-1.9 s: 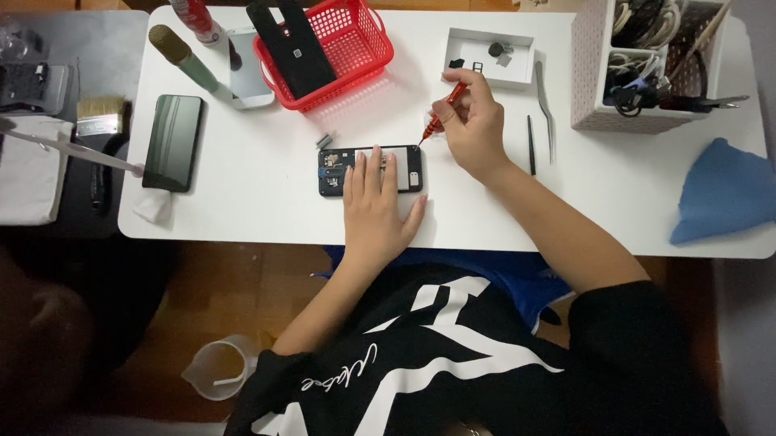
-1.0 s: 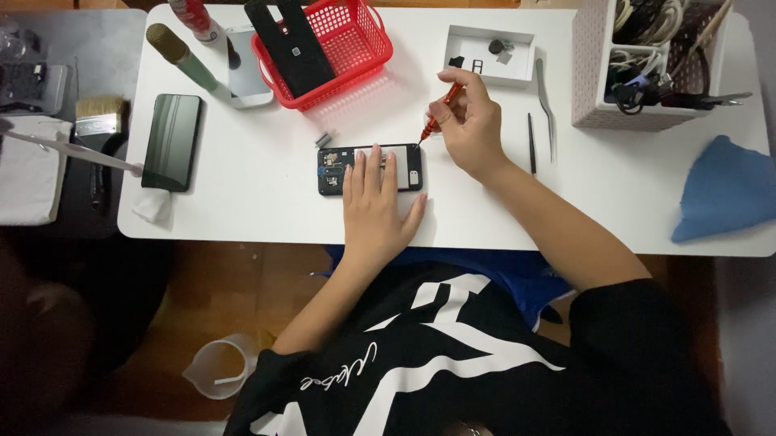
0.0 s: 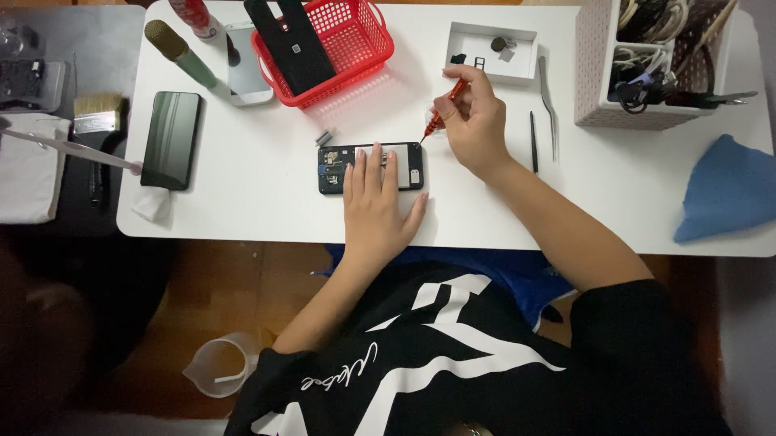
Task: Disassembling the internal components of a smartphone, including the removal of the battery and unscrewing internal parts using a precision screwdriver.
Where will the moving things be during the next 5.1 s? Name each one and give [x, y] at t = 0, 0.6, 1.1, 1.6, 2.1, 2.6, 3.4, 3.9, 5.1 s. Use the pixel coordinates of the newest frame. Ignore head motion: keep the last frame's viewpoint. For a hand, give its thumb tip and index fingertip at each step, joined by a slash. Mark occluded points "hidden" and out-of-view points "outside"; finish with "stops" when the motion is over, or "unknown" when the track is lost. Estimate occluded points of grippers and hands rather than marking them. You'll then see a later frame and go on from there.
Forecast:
red precision screwdriver: [445, 108] [444, 108] [444, 108] [421, 128] [419, 127] [426, 124] stops
right hand: [439, 97]/[446, 75] [437, 98]/[445, 76] [438, 98]/[446, 76] [417, 122]/[408, 96] [416, 124]/[409, 96] [408, 128]/[409, 95] [415, 128]/[411, 99] [413, 129]/[410, 98] [418, 127]/[419, 93]

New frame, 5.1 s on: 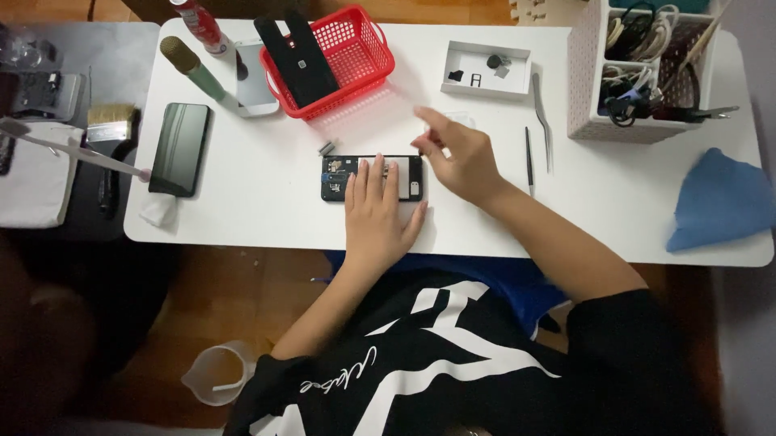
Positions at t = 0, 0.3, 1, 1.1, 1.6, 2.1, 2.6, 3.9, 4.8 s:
red precision screwdriver: [428, 134] [466, 107] [453, 115] [453, 115] [452, 116] [454, 114] [441, 130] [436, 134] [434, 137]
left hand: [425, 206]/[394, 166] [423, 204]/[395, 166] [422, 203]/[394, 166] [423, 203]/[394, 166] [423, 203]/[394, 165] [421, 203]/[394, 166] [422, 203]/[393, 166] [422, 204]/[395, 166] [437, 213]/[421, 169]
right hand: [418, 139]/[419, 107] [459, 100]/[474, 71] [449, 110]/[448, 88] [448, 111]/[448, 90] [446, 112]/[447, 89] [449, 108]/[456, 83] [431, 127]/[440, 94] [425, 134]/[430, 103] [421, 136]/[425, 102]

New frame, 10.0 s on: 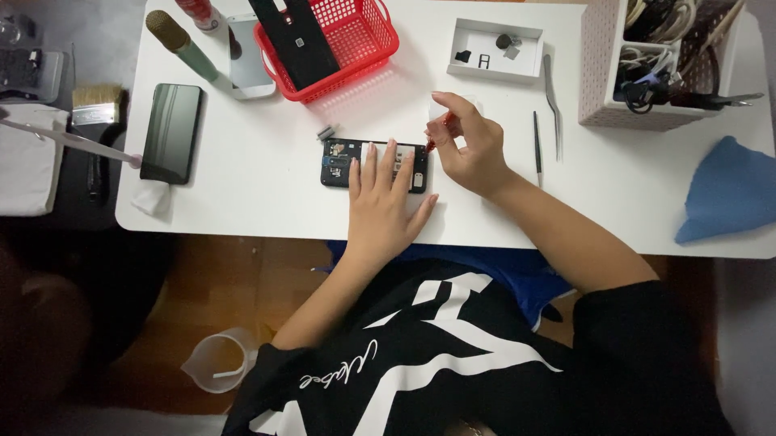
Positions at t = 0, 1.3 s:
right hand: [431, 124]/[434, 97] [424, 133]/[416, 104]

